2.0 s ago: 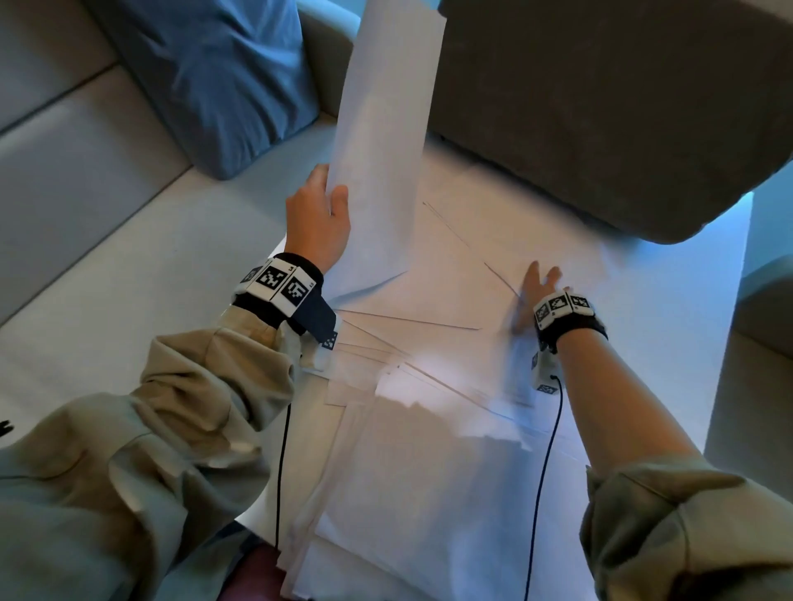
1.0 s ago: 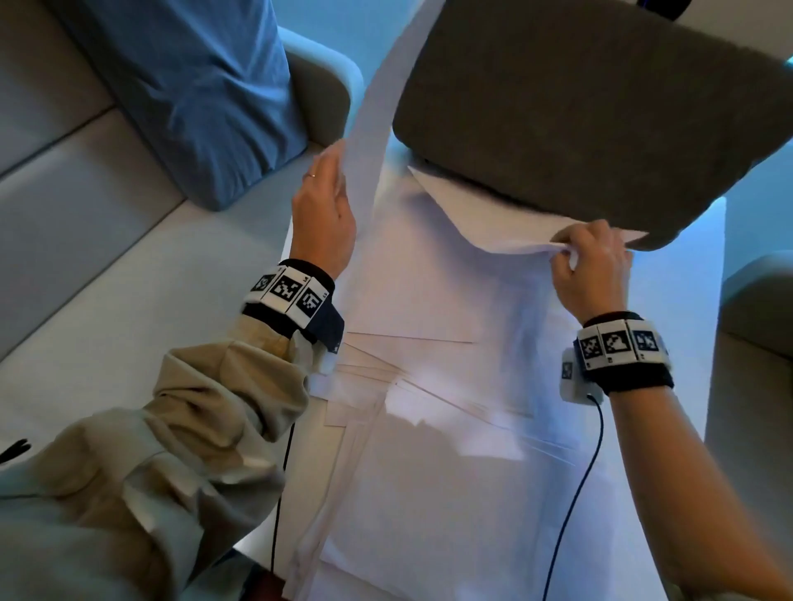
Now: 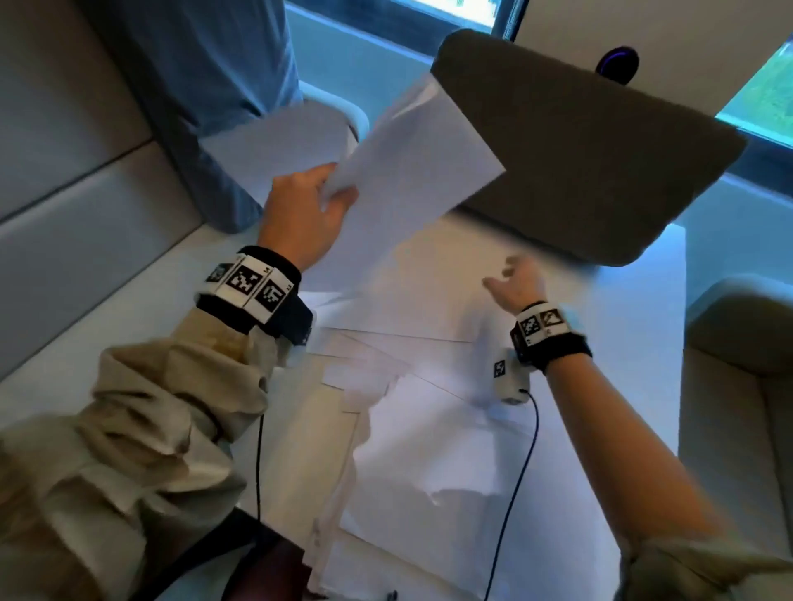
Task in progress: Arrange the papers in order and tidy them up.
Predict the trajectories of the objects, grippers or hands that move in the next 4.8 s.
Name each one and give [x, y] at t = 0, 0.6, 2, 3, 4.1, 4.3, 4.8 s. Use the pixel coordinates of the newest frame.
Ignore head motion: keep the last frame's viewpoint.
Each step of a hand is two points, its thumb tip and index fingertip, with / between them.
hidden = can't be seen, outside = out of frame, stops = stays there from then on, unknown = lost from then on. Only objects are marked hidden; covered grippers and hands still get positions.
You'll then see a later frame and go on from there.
bunch of white sheets: [390, 186] [340, 176] [411, 197] [411, 197] [507, 286] [543, 369] [606, 284]
left hand: [355, 189]/[347, 193] [312, 163]/[311, 158] [378, 209]/[371, 214] [384, 209]/[380, 210] [458, 289]/[458, 283] [492, 350]/[503, 349] [480, 287]/[518, 284]
right hand: [480, 279]/[505, 264] [436, 325]/[458, 321] [462, 342]/[514, 351] [606, 287]/[604, 284] [558, 481]/[647, 443] [550, 418]/[587, 384] [562, 480]/[558, 484]

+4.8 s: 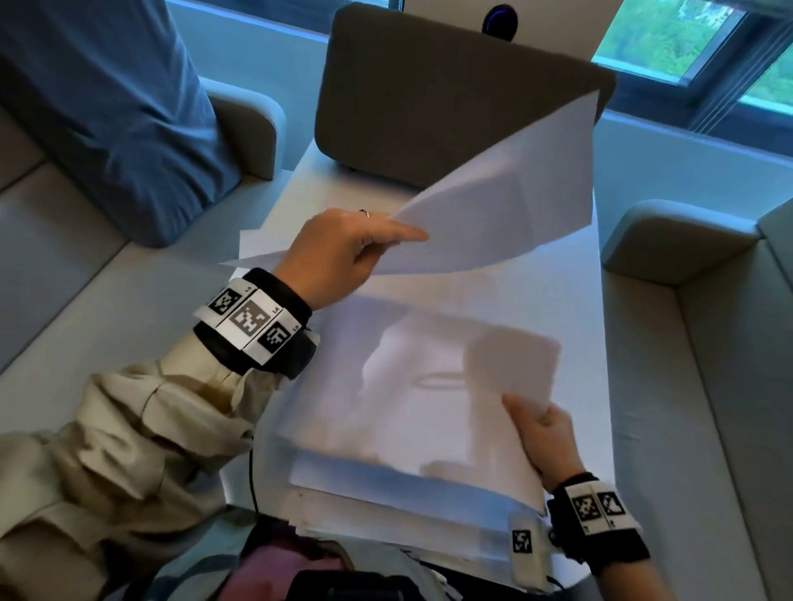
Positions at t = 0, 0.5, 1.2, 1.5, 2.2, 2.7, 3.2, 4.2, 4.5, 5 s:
bunch of white sheets: [489, 211] [479, 337] [398, 434] stops
bunch of white sheets: hidden hidden [353, 282] [353, 282] [353, 282] [353, 282] [353, 281] [362, 261] [369, 264] [395, 247]
left hand: [390, 237]/[423, 228] [423, 290]/[448, 304] [328, 349]/[326, 338] [319, 372]/[294, 353] [275, 333]/[246, 311] [303, 325]/[305, 288] [301, 298]/[322, 275] [317, 344]/[332, 300] [317, 319]/[330, 301] [328, 255]/[329, 249]
right hand: [507, 399]/[505, 405] [525, 369]/[544, 337] [525, 454]/[560, 439] [499, 445]/[532, 443] [457, 419]/[481, 401] [457, 420]/[480, 403] [458, 420]/[481, 402] [456, 418]/[481, 399] [448, 428]/[481, 393] [456, 425]/[481, 395]

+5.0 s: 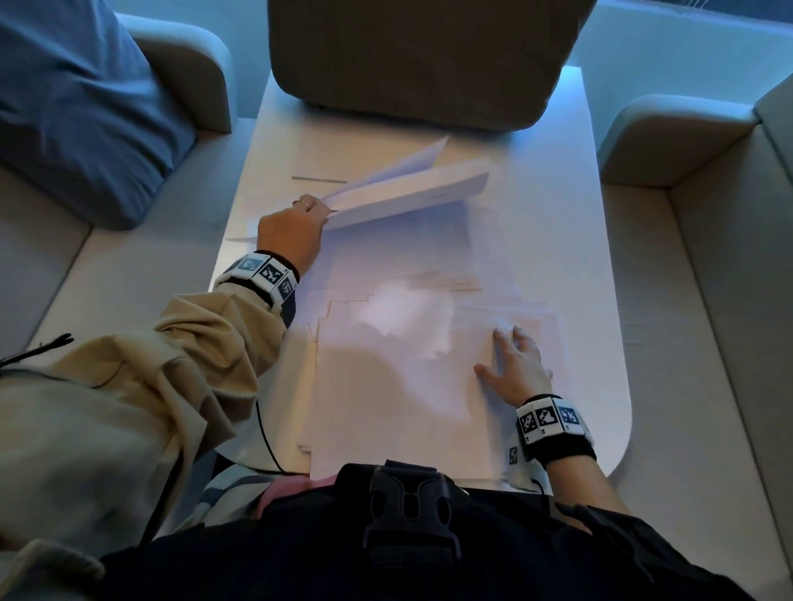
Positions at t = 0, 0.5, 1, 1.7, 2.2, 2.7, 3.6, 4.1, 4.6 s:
bunch of white sheets: [390, 192] [555, 149] [456, 282] [483, 211] [440, 146] [459, 273] [436, 377] stops
left hand: [322, 213]/[321, 206] [375, 188]/[376, 189] [383, 284]/[370, 266] [402, 309]/[388, 260] [382, 201]/[379, 190] [362, 259]/[344, 237] [313, 328]/[309, 324] [316, 295]/[314, 263] [318, 292]/[314, 265]
right hand: [477, 364]/[497, 331] [496, 264]/[529, 255] [496, 299]/[503, 293] [519, 289]/[523, 272] [501, 291]/[530, 300] [526, 324]/[528, 316] [510, 368]/[553, 336] [489, 382]/[526, 345] [489, 383]/[524, 347]

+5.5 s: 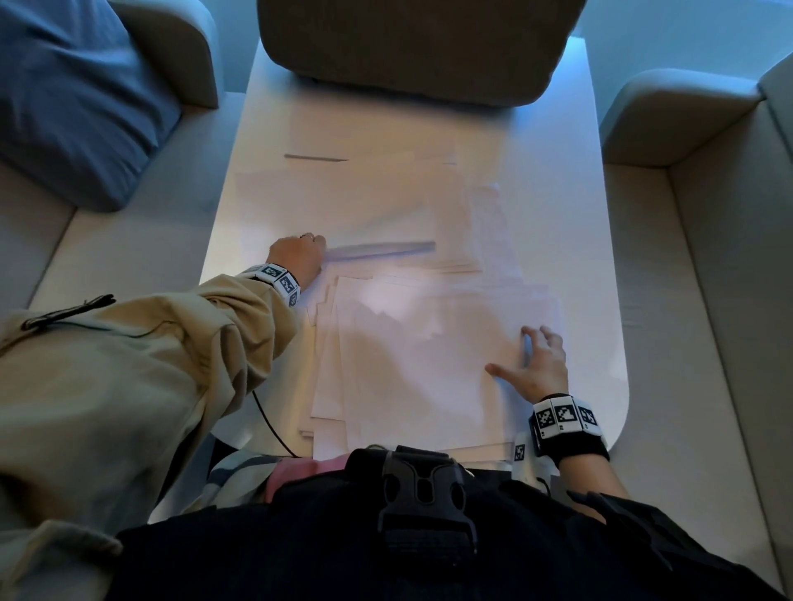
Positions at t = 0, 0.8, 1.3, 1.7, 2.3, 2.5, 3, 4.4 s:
bunch of white sheets: [341, 213] [342, 194] [467, 223] [493, 240] [447, 368] [442, 361] stops
bunch of white sheets: hidden hidden hidden hidden [378, 218] [378, 218] [377, 219] [453, 142]
left hand: [309, 255]/[311, 246] [314, 247]/[332, 224] [402, 202]/[402, 213] [339, 205]/[334, 176] [318, 275]/[274, 256] [321, 274]/[282, 261] [317, 278]/[285, 273] [336, 144]/[341, 132]
right hand: [489, 366]/[523, 330] [489, 365]/[523, 329] [508, 283]/[571, 241] [578, 249]/[568, 258] [536, 362]/[548, 359] [528, 359]/[558, 337] [489, 361]/[514, 334] [547, 254]/[577, 249]

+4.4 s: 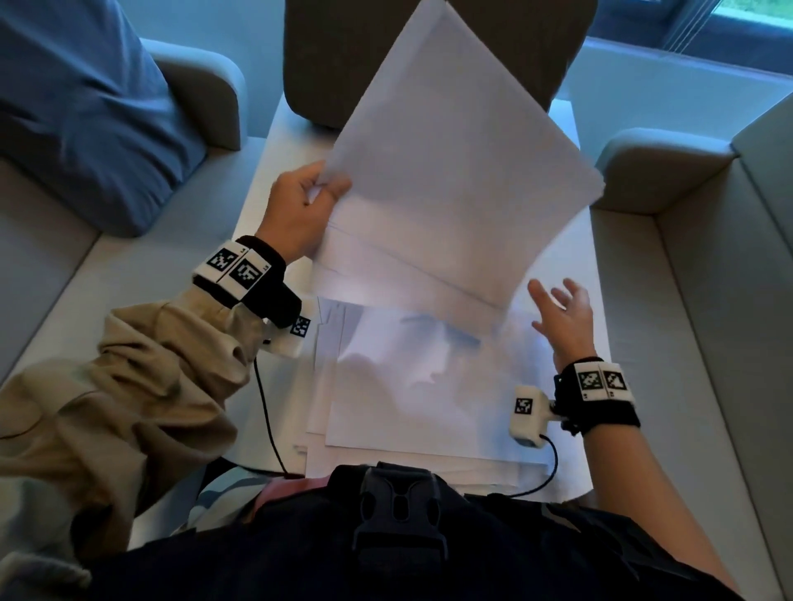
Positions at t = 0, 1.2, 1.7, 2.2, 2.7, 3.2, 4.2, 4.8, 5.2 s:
bunch of white sheets: [446, 180] [416, 358] stops
bunch of white sheets: hidden [411, 261] [411, 261] [413, 268] [441, 189] [453, 213] [443, 218] [440, 166] [380, 240]
white paper sheet: [377, 174] [377, 174] [377, 174] [377, 174] [377, 174] [377, 174] [363, 148] [316, 160] hidden
left hand: [344, 177]/[349, 169] [335, 366]/[331, 332] [333, 371]/[331, 335] [333, 370]/[330, 334] [319, 321]/[315, 306] [301, 202]/[290, 200] [328, 175]/[313, 176] [313, 220]/[293, 202] [280, 222]/[287, 232]
right hand: [532, 282]/[561, 279] [513, 295]/[528, 282] [467, 297]/[517, 280] [463, 293]/[480, 284] [495, 226]/[503, 220] [486, 235]/[504, 226] [492, 244]/[508, 238] [502, 207]/[519, 197] [438, 249]/[451, 244]

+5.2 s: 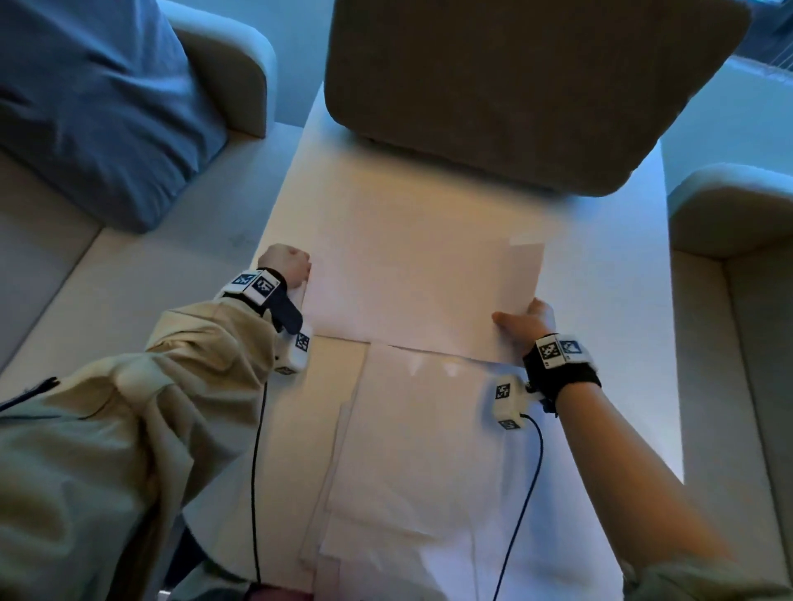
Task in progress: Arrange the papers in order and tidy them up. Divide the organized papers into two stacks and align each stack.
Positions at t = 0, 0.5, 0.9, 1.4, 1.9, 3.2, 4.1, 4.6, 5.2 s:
stack of white papers: [446, 459] [446, 459] [446, 459] [446, 459] [446, 459] [433, 467] [358, 383] [355, 379] [351, 378]
bunch of white sheets: [421, 291] [423, 282] [427, 282] [437, 264] [509, 237] [442, 447] [362, 369] [357, 369] [352, 369]
left hand: [305, 258]/[312, 268] [346, 286]/[318, 255] [344, 288]/[318, 255] [352, 291]/[317, 261] [379, 273]/[337, 224] [352, 435]/[307, 393] [279, 370]/[227, 328] [272, 371]/[223, 332] [273, 370]/[221, 328]
right hand: [491, 315]/[506, 306] [476, 308]/[511, 316] [473, 303]/[512, 302] [478, 284]/[498, 264] [622, 330]/[644, 316] [516, 464]/[566, 474] [433, 399]/[474, 368] [426, 385]/[453, 366] [422, 387]/[478, 371]

